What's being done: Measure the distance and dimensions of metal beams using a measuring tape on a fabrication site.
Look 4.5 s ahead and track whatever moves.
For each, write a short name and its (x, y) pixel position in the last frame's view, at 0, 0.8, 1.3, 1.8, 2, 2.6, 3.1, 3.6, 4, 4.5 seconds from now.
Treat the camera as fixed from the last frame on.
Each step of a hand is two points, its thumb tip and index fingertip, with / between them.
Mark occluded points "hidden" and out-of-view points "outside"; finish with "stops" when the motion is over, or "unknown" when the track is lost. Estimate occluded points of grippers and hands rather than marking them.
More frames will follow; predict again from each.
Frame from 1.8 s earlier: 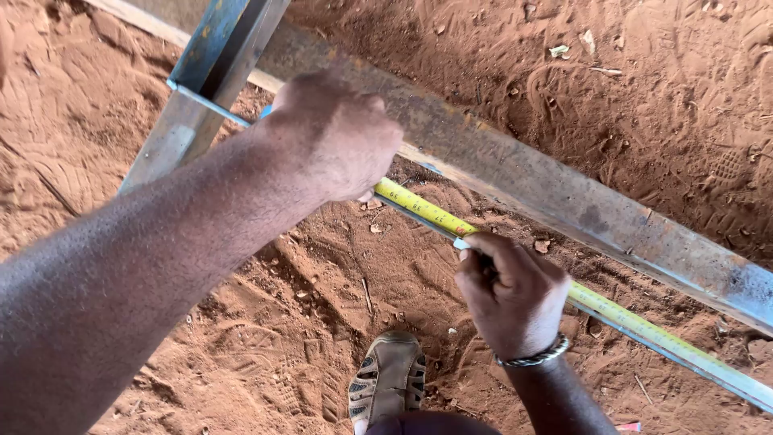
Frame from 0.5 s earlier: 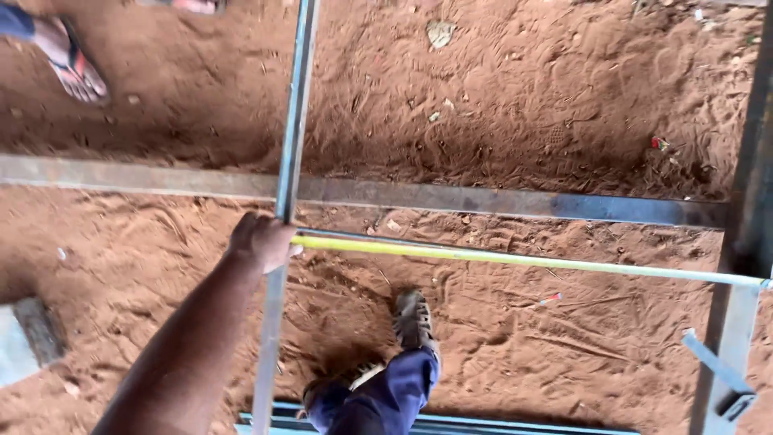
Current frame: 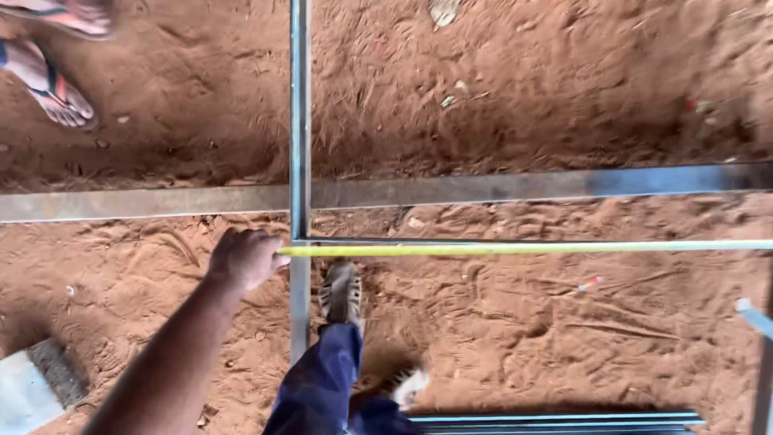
yellow measuring tape with blue case: (483, 249) (416, 237) (389, 222) (380, 215) (381, 211) (383, 223) (377, 227) (378, 233) stops
small white marking chalk: hidden (402, 287) (400, 236) (398, 223) (398, 219) (401, 229) (395, 239) (401, 239) (400, 244) (388, 246)
left hand: (288, 262)/(275, 255) (261, 236)/(242, 235) (256, 216)/(233, 210) (252, 213)/(228, 208) (254, 210)/(232, 202) (262, 218)/(241, 210) (263, 224)/(239, 218) (268, 226)/(246, 218) (266, 228)/(246, 218) (259, 231)/(241, 222)

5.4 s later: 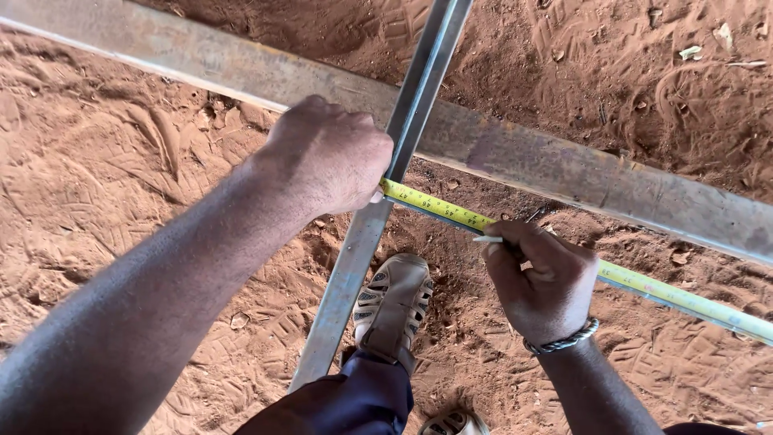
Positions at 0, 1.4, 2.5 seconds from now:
yellow measuring tape with blue case: (453, 213) (433, 213) (423, 214)
small white marking chalk: (487, 239) (463, 232) (458, 229)
left hand: (356, 191)/(341, 173) (349, 205)/(334, 183) (343, 199)/(330, 175)
right hand: (493, 237)/(490, 221) (469, 233)/(468, 227) (465, 224)/(463, 221)

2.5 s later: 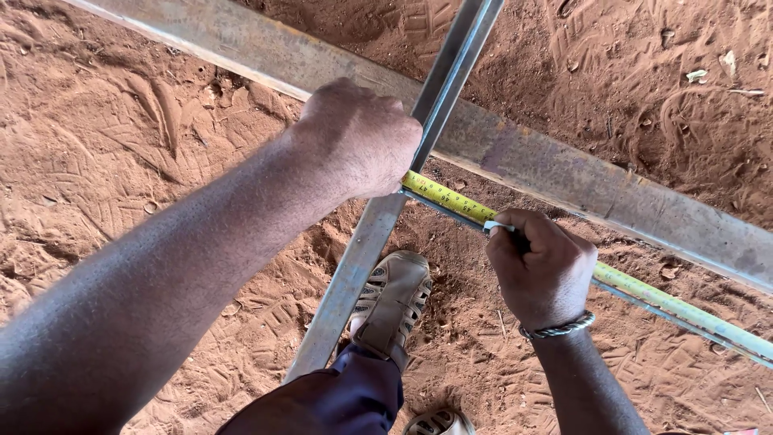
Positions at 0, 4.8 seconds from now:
left hand: (382, 177)/(372, 149) outside

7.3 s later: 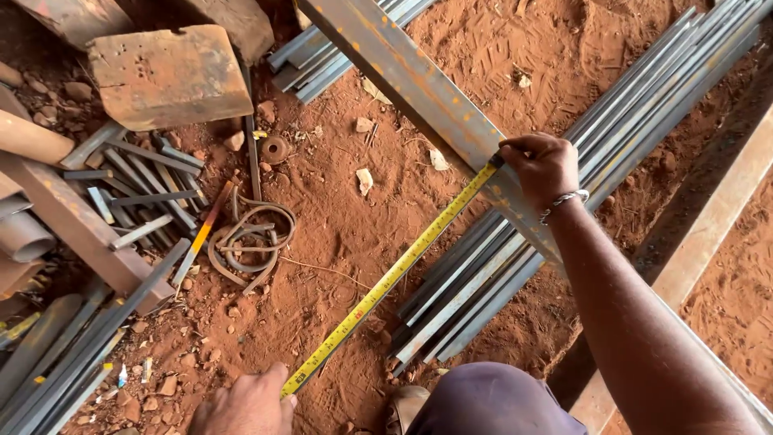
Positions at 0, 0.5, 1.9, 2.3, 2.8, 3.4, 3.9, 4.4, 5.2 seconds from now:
left hand: (292, 401)/(275, 392) (294, 401)/(282, 402) (287, 411)/(268, 411) (285, 411)/(268, 413) (287, 406)/(273, 405) (284, 410)/(268, 411) (284, 417)/(266, 418) stops
right hand: (505, 149)/(503, 145) (536, 140)/(527, 131) (517, 139)/(518, 130) (502, 139)/(506, 131) (485, 181)/(483, 179) (477, 192)/(474, 188) (473, 194)/(471, 190) (477, 195)/(476, 193) (479, 193)/(477, 188)

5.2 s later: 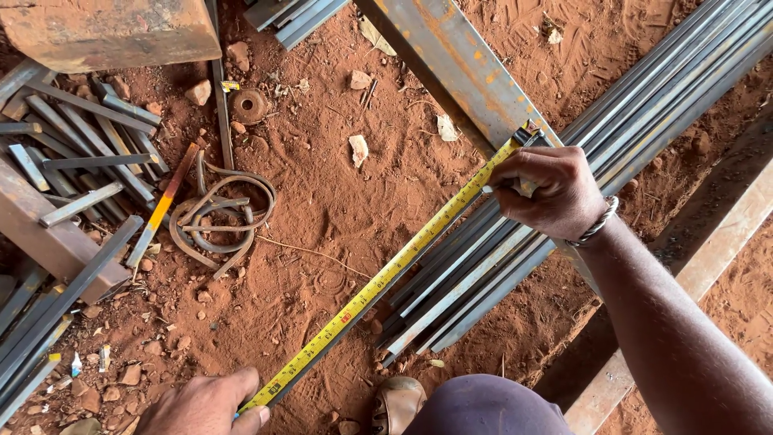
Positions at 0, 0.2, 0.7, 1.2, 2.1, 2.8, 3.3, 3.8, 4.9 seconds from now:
yellow measuring tape with blue case: (384, 277) (383, 277) (381, 276) (393, 267) (405, 265) (405, 264) (405, 265) (405, 266) (431, 259)
small white marking chalk: (488, 190) (486, 187) (485, 191) (427, 247) (427, 250) (431, 257) (430, 252) (428, 252) hidden
left hand: (261, 413)/(242, 408) (263, 413)/(242, 408) (261, 413)/(239, 410) (269, 410)/(258, 403) (273, 404)/(271, 390) (274, 406)/(268, 400) (277, 405)/(273, 396) (276, 406)/(277, 384) (281, 400)/(276, 408)
right hand: (496, 187)/(495, 181) (494, 186)/(493, 180) (494, 186)/(491, 187) (441, 248)/(434, 240) (440, 253)/(431, 246) (439, 257)/(435, 252) (440, 250)/(433, 244) (438, 251)/(431, 245) (416, 302)/(411, 289)

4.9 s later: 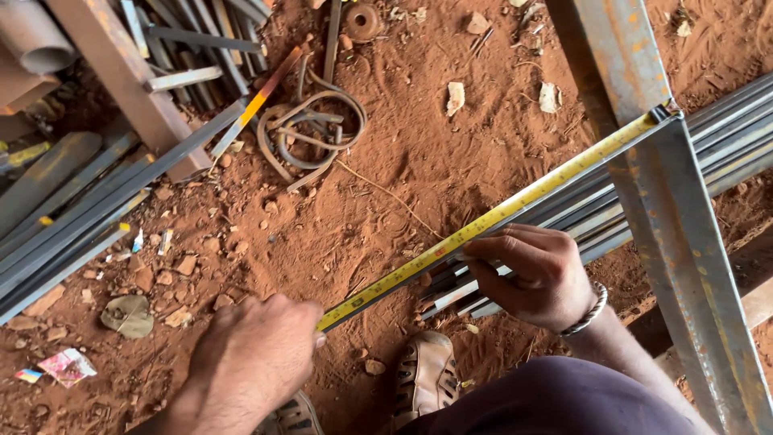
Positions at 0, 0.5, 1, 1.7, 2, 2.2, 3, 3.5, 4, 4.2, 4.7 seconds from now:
yellow measuring tape with blue case: (483, 222) (488, 217) (488, 219) (488, 218) (487, 219) (489, 218) (488, 220) (475, 231) (464, 233) stops
left hand: (305, 337)/(298, 343) (321, 333)/(306, 338) (322, 336)/(307, 338) (324, 338)/(307, 340) (324, 340)/(307, 341) (324, 339)/(307, 341) (326, 344)/(305, 346) (295, 339)/(286, 345) (299, 343)/(283, 356) (298, 341)/(285, 354) (296, 348)/(281, 356)
right hand: (471, 263)/(472, 248) (460, 256)/(456, 245) (455, 264)/(451, 248) (458, 264)/(456, 252) (457, 263)/(457, 256) (455, 260)/(457, 250) (458, 269)/(458, 266) (400, 317)/(398, 297) (397, 297)/(396, 291) stops

